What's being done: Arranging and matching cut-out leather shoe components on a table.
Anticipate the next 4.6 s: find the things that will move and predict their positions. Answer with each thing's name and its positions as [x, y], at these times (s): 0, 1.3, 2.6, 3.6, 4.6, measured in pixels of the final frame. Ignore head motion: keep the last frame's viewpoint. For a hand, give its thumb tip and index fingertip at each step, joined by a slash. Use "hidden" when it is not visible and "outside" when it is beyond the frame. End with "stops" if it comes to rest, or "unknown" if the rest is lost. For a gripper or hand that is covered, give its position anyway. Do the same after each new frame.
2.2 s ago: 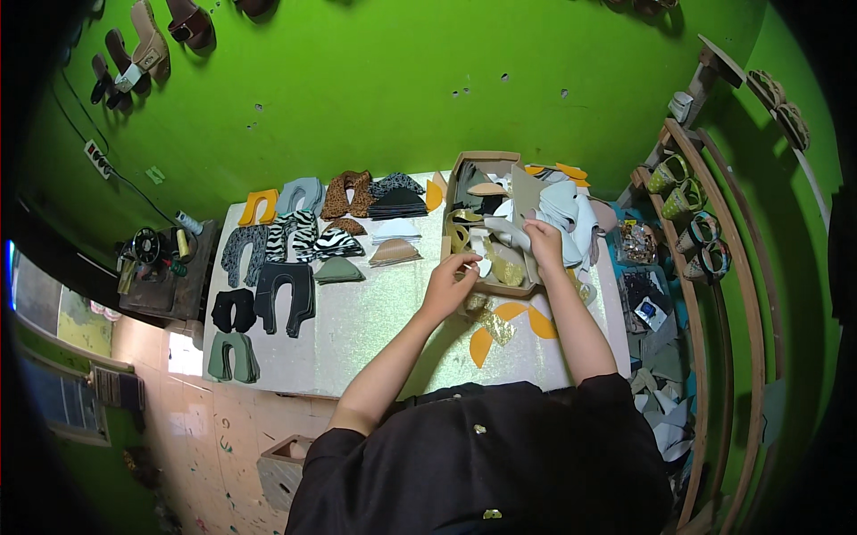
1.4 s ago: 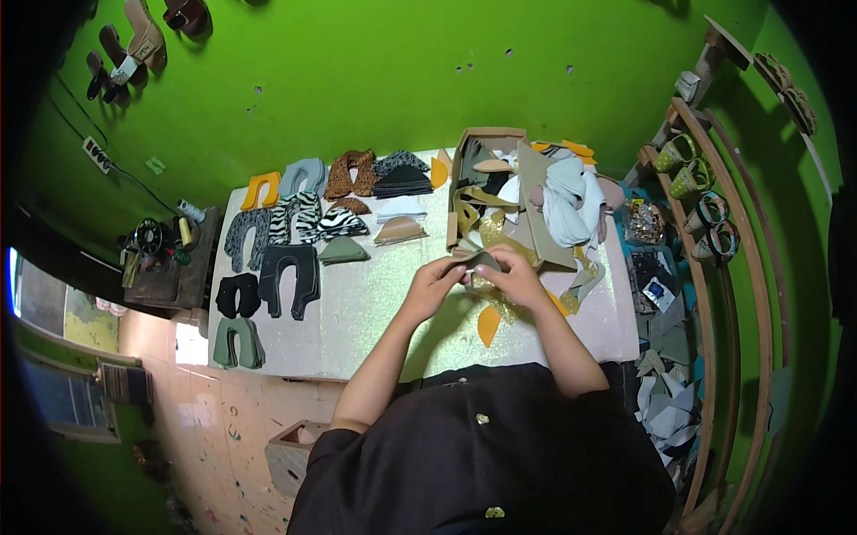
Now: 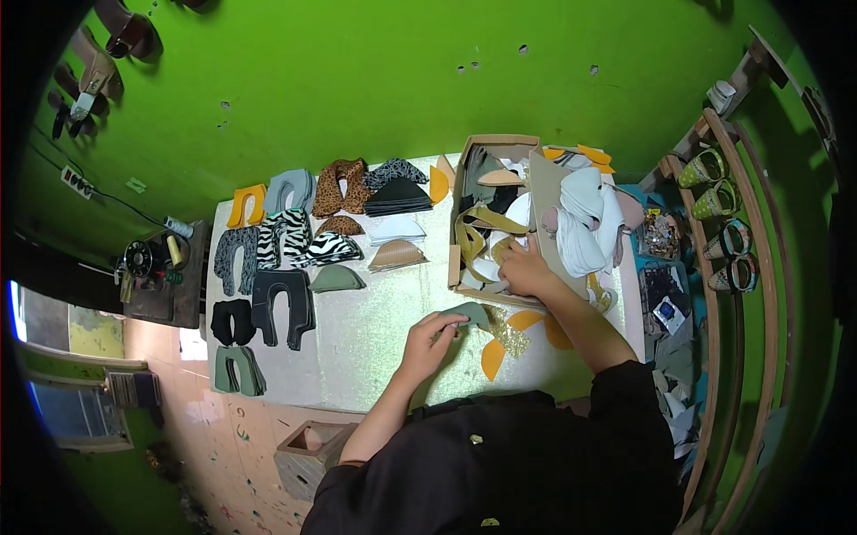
green half-moon leather piece: [469, 314] [426, 346] [423, 343] [423, 343] [354, 309]
left hand: [452, 326]/[464, 319] [430, 370]/[411, 333] [220, 373]/[219, 371] [222, 347]/[214, 339] [354, 326]/[355, 316]
right hand: [513, 289]/[508, 280] [453, 364]/[430, 340] [254, 392]/[258, 395] [276, 372]/[276, 363] [364, 315]/[368, 317]

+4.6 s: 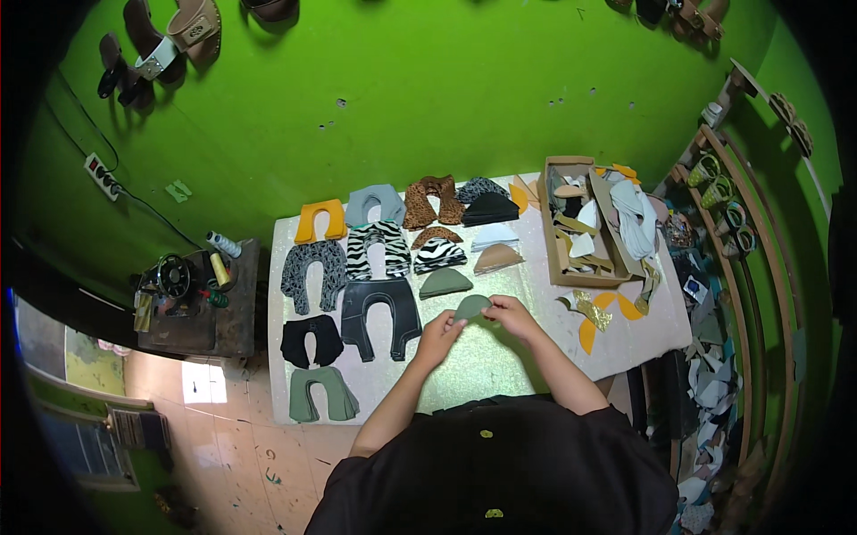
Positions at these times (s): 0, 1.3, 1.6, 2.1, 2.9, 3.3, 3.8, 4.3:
green half-moon leather piece: [473, 306] [447, 278] [458, 281] [449, 282] stops
stack of green half-moon leather pieces: hidden hidden hidden hidden [554, 207] [569, 205] [522, 288] [523, 340]
left hand: [467, 325]/[463, 317] [446, 311]/[441, 284] [459, 303]/[454, 280] [554, 300]/[557, 276] [531, 313]/[531, 294] [540, 272]/[535, 258] [523, 281]/[526, 273] [489, 329]/[483, 317]
right hand: [482, 311]/[482, 314] [453, 313]/[454, 288] [476, 299]/[475, 284] [586, 237]/[585, 233] [554, 209]/[555, 209] [579, 212]/[577, 212] [553, 299]/[551, 287] [532, 341]/[526, 324]

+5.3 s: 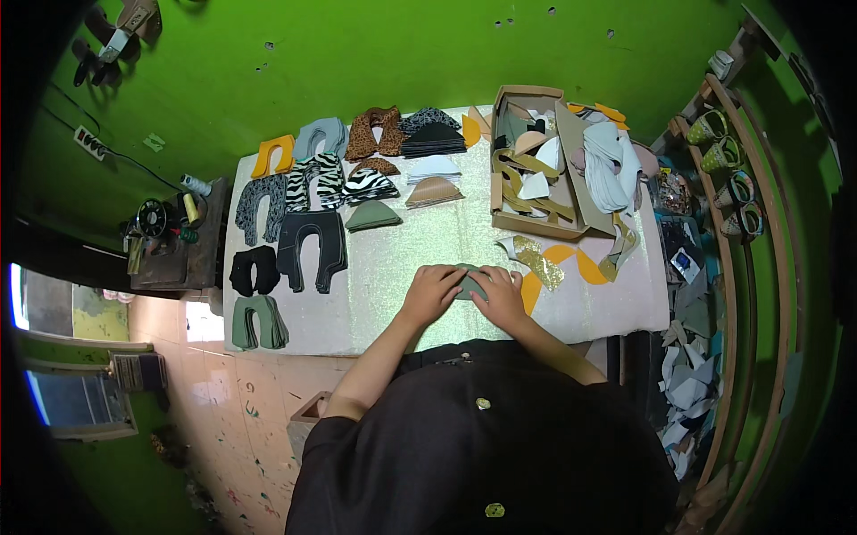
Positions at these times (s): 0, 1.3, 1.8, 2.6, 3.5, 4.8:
left hand: [461, 290]/[464, 273] [456, 302]/[464, 280] [462, 298]/[462, 276] [457, 303]/[444, 260] [441, 296]/[444, 269] [452, 293]/[452, 275]
right hand: [475, 296]/[474, 276] [478, 300]/[469, 283] [473, 291]/[470, 269] [465, 299]/[471, 255] [471, 302]/[475, 276] [472, 290]/[464, 273]

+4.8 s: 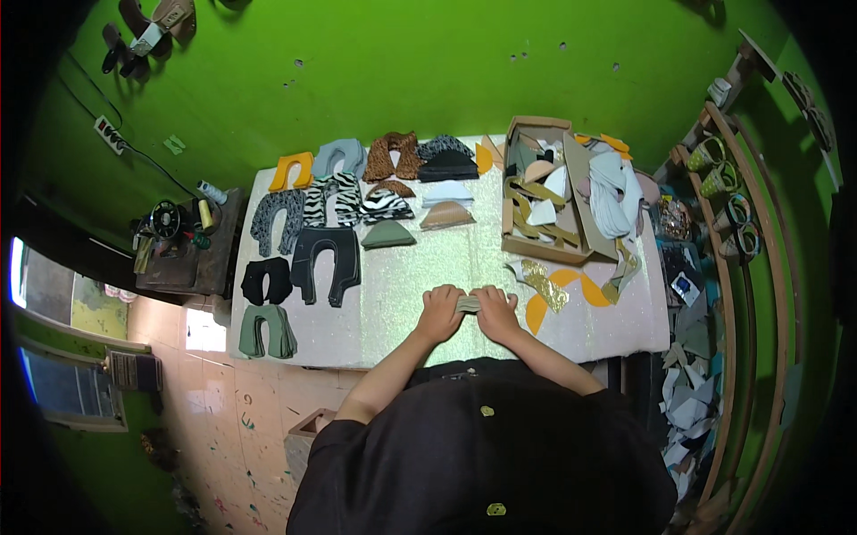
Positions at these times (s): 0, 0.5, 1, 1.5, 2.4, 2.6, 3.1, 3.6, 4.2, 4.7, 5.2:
stack of green half-moon leather pieces: [469, 304] [400, 240] [393, 234] stops
left hand: [462, 312]/[463, 295] [390, 245]/[369, 227] [391, 253]/[376, 218] [393, 256]/[383, 223] [379, 245]/[368, 226] [381, 247]/[372, 224] [375, 239]/[363, 221] [382, 250]/[366, 223] [383, 255]/[378, 230] [375, 257]/[368, 229] [504, 267]/[506, 238]
right hand: [481, 311]/[474, 294] [416, 253]/[431, 231] [401, 252]/[410, 219] [403, 253]/[405, 227] [400, 243]/[405, 222] [400, 247]/[403, 224] [402, 241]/[405, 222] [402, 236]/[403, 225] [399, 253]/[400, 228] [405, 254]/[408, 220] [525, 158]/[527, 155]

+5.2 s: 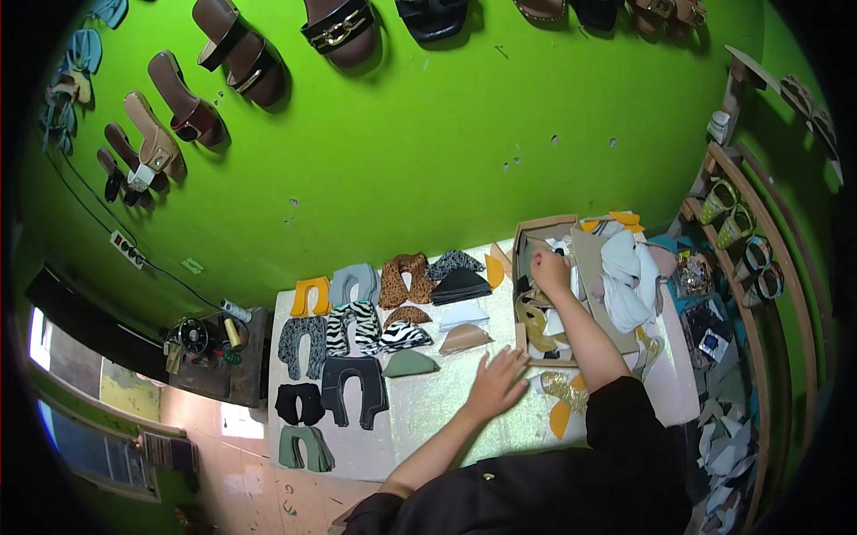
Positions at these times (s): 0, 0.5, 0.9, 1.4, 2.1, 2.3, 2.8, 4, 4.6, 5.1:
bunch of green half-moon leather pieces: hidden hidden [526, 259] [524, 255] [543, 243] [529, 288] [473, 432] [443, 429] [438, 421] [420, 429]
left hand: [522, 383]/[521, 356] [526, 382]/[526, 360] [524, 384]/[526, 363] [520, 383]/[524, 363] [517, 381]/[522, 357] [505, 360]/[503, 341] [439, 401]/[443, 394] [427, 431]/[425, 426] [436, 436]/[433, 422] [409, 438]/[410, 428]
right hand: [532, 263]/[534, 257] [537, 269]/[543, 269] [536, 272]/[542, 270] [517, 269]/[528, 265] [546, 254]/[541, 245] [536, 301]/[530, 290] [496, 448]/[483, 427] [466, 434]/[457, 411] [448, 429]/[446, 422] [419, 431]/[418, 424]

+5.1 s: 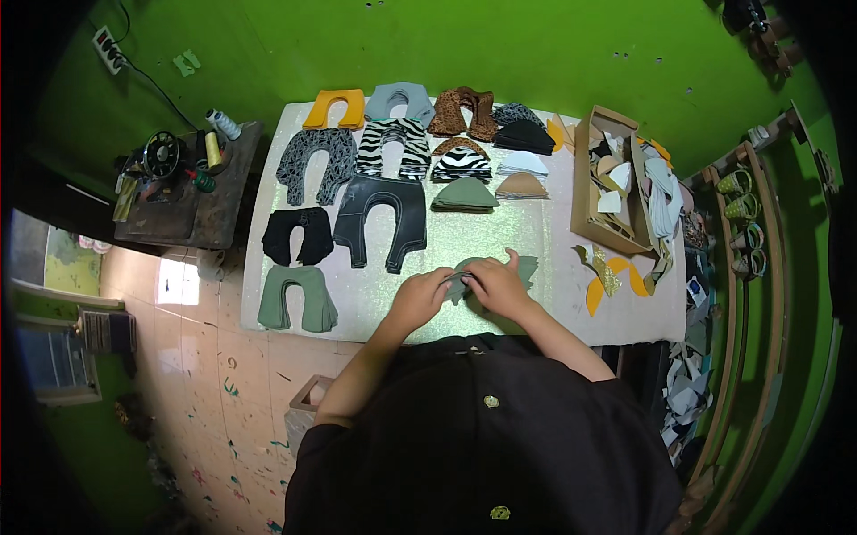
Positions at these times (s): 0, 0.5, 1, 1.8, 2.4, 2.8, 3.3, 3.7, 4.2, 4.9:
bunch of green half-moon leather pieces: [462, 278] [425, 281] [419, 283] [419, 293] [411, 286] [414, 282] [412, 282] [426, 289] [438, 289] [436, 289]
loose green half-moon leather pieces: hidden [467, 281] [510, 277] [510, 277] [510, 277] [510, 277] [510, 277] [510, 277] [470, 282] [472, 281]
left hand: [450, 288]/[450, 277] [414, 285]/[414, 278] [408, 290]/[413, 279] [408, 303]/[407, 287] [410, 299]/[398, 282] [407, 294]/[400, 288] [410, 298]/[398, 283] [418, 307]/[409, 286] [425, 300]/[430, 276] [426, 299]/[430, 274]
right hand: [467, 280]/[465, 272] [475, 293]/[466, 286] [431, 296]/[429, 283] [428, 298]/[423, 287] [427, 292]/[426, 273] [429, 291]/[432, 282] [428, 287]/[429, 267] [451, 306]/[443, 273] [481, 304]/[473, 281] [495, 284]/[490, 273]

